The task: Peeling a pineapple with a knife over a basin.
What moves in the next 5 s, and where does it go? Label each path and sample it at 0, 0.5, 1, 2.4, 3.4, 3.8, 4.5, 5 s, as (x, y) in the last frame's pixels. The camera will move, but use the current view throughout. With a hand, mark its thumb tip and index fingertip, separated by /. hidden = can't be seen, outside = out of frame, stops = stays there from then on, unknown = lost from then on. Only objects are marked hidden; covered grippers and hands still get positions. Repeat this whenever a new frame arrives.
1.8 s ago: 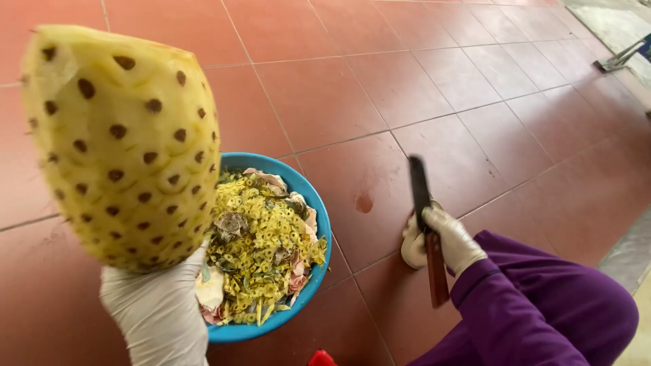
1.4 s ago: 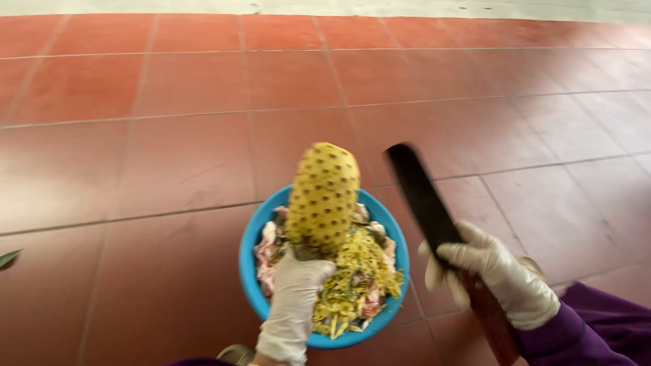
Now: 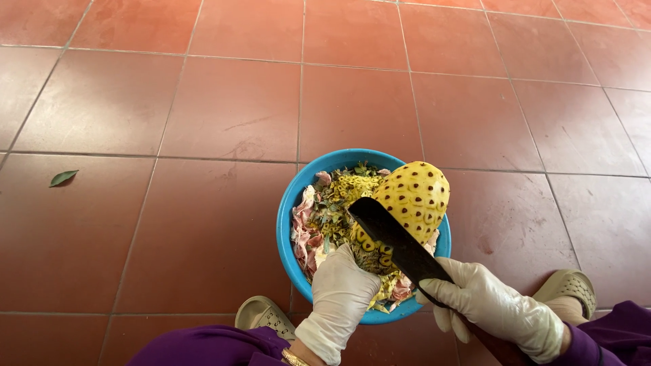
peeled yellow pineapple: (405, 211) (403, 216) (417, 218) (434, 209) (427, 213) (419, 214) (440, 208) (443, 210)
black-bladed knife with wooden handle: (432, 280) (418, 278) (433, 281) (475, 276) (437, 267) (408, 258) (481, 276) (469, 275)
left hand: (364, 282)/(360, 266) (371, 280)/(362, 267) (382, 285)/(378, 271) (403, 274)/(391, 261) (405, 278)/(396, 271) (403, 272)/(399, 271) (416, 272)/(406, 265) (422, 276)/(408, 279)
right hand: (422, 283)/(428, 302) (407, 278)/(414, 292) (423, 283)/(424, 294) (468, 280)/(472, 301) (422, 266)/(431, 278) (423, 273)/(417, 266) (472, 281)/(476, 302) (460, 284)/(477, 301)

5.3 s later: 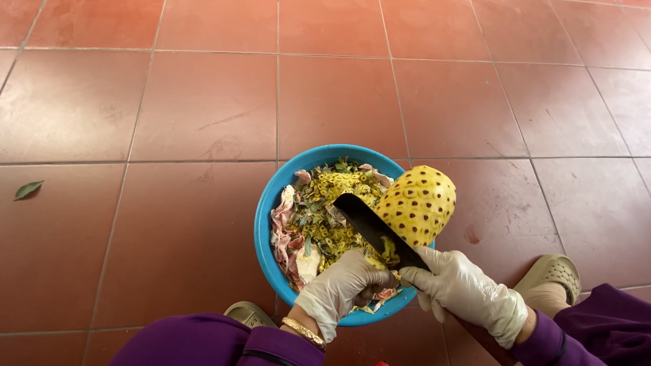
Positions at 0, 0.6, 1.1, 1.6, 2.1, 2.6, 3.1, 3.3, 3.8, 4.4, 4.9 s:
peeled yellow pineapple: (413, 211) (403, 198) (424, 208) (395, 200) (385, 183) (404, 187) (418, 202) (412, 205) (404, 192) (417, 203) (407, 199)
black-bladed knife with wooden handle: (415, 266) (460, 269) (443, 271) (400, 269) (426, 258) (417, 259) (392, 249) (381, 245) (422, 260) (412, 255) (390, 248)
left hand: (398, 281)/(389, 275) (386, 269)/(385, 272) (397, 287)/(392, 289) (386, 271)/(381, 266) (350, 246)/(344, 238) (345, 244)/(345, 240) (360, 243)/(355, 244) (363, 242)/(357, 243) (347, 247)/(346, 244) (360, 254)/(355, 251) (361, 245)/(355, 240)
right hand: (401, 273)/(410, 283) (451, 272)/(460, 291) (432, 280)/(446, 295) (412, 281)/(410, 281) (418, 264)/(426, 282) (413, 269)/(412, 287) (383, 256)/(393, 274) (371, 252)/(384, 264) (417, 271)/(419, 283) (404, 264)/(413, 280) (381, 252)/(390, 266)

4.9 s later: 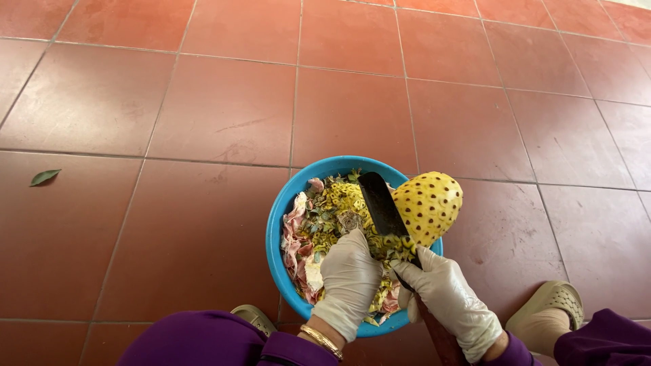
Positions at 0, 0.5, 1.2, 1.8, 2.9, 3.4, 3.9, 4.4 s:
peeled yellow pineapple: (420, 213) (419, 215) (419, 214) (418, 216) (406, 206) (418, 220) (411, 218) (392, 206)
black-bladed knife with wooden handle: (404, 259) (401, 261) (435, 280) (434, 282) (434, 272) (445, 245) (424, 260) (449, 207)
left hand: (372, 255)/(366, 250) (375, 253)/(368, 252) (372, 269)/(367, 252) (370, 271)/(365, 258) (368, 259)/(356, 253) (381, 259)/(372, 247) (343, 249)/(348, 237) (372, 285)/(367, 268)
right hand: (394, 263)/(403, 277) (388, 263)/(396, 280) (431, 294)/(438, 309) (428, 294)/(432, 308) (427, 278)/(426, 297) (433, 255)/(427, 254) (422, 225)/(419, 236) (446, 181)/(433, 186)

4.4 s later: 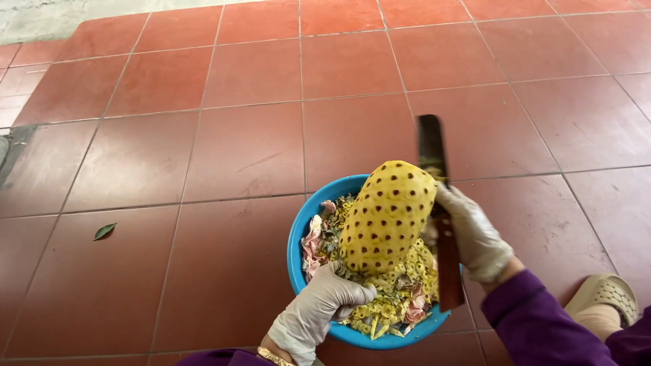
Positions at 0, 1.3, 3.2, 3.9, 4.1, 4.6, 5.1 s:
peeled yellow pineapple: (388, 218) (379, 218) (407, 215) (428, 226) (416, 222) (419, 219) (413, 220)
black-bladed knife with wooden handle: (439, 211) (409, 279) (441, 264) (431, 275) (423, 271) (426, 277) (418, 275)
left hand: (376, 293)/(373, 278) (374, 295)/(388, 300) (394, 274)/(395, 278) (406, 292)/(391, 292) (402, 286)/(389, 282) (402, 284)/(394, 289) (402, 286)/(394, 276)
right hand: (432, 189)/(423, 195) (405, 286)/(403, 314) (430, 266)/(431, 288) (417, 276)/(431, 300) (420, 283)/(414, 271) (415, 278)/(420, 304) (411, 279)/(412, 291)

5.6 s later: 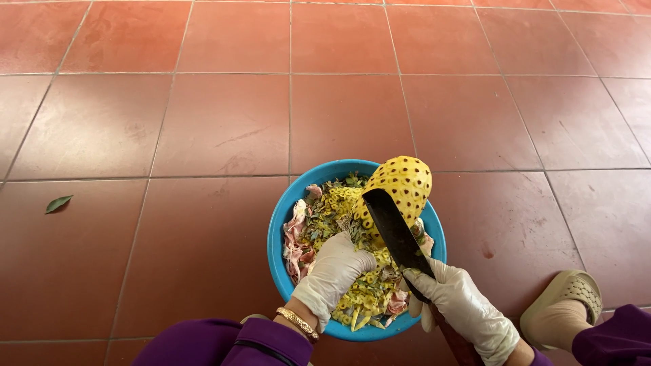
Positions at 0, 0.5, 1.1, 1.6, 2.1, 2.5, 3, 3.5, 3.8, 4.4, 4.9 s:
peeled yellow pineapple: (396, 197) (403, 205) (405, 203) (416, 207) (414, 215) (410, 213) (413, 205) (408, 207) (410, 212) stops
black-bladed knife with wooden handle: (415, 268) (399, 260) (423, 266) (412, 265) (399, 260) (394, 259) (422, 278) (406, 268) (397, 260) (424, 278) (401, 264)
left hand: (373, 266)/(357, 254) (370, 273)/(359, 260) (374, 266)/(364, 248) (376, 267)/(364, 254) (369, 261)/(363, 257) (365, 260)/(361, 254) (373, 267)/(366, 255) (367, 266)/(357, 257) (366, 261)/(367, 251) (382, 275)/(367, 260) (379, 278)/(368, 266)
right hand: (408, 270)/(407, 293) (386, 258)/(388, 284) (414, 267)/(416, 295) (401, 264)/(401, 294) (387, 257)/(394, 285) (386, 260)/(389, 280) (417, 282)/(416, 308) (393, 265)/(394, 291) (383, 258)/(391, 287) (418, 280)/(419, 306) (392, 265)/(401, 293)

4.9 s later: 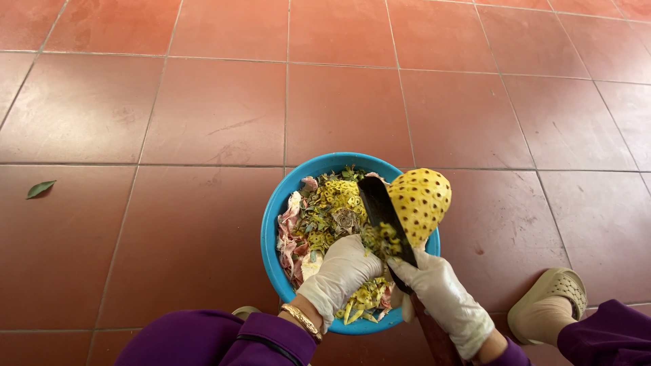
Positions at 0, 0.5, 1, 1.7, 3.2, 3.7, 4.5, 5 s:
peeled yellow pineapple: (413, 208) (386, 178) (360, 163) (349, 162) (428, 225) (475, 221) (448, 206) (393, 191)
black-bladed knife with wooden handle: (401, 259) (411, 258) (426, 277) (436, 265) (437, 256) (482, 248) (548, 203) (438, 281)
left hand: (377, 273)/(367, 260) (349, 236)/(341, 227) (339, 223)/(318, 201) (338, 223)/(312, 205) (353, 253)/(353, 243) (401, 314)/(383, 224) (425, 301)/(423, 271) (371, 280)/(372, 250)
right hand: (392, 260)/(400, 287) (398, 264)/(402, 290) (419, 285)/(422, 306) (436, 282)/(433, 261) (495, 232)/(422, 210) (544, 239)/(469, 200) (572, 202)/(529, 218) (440, 294)/(431, 304)

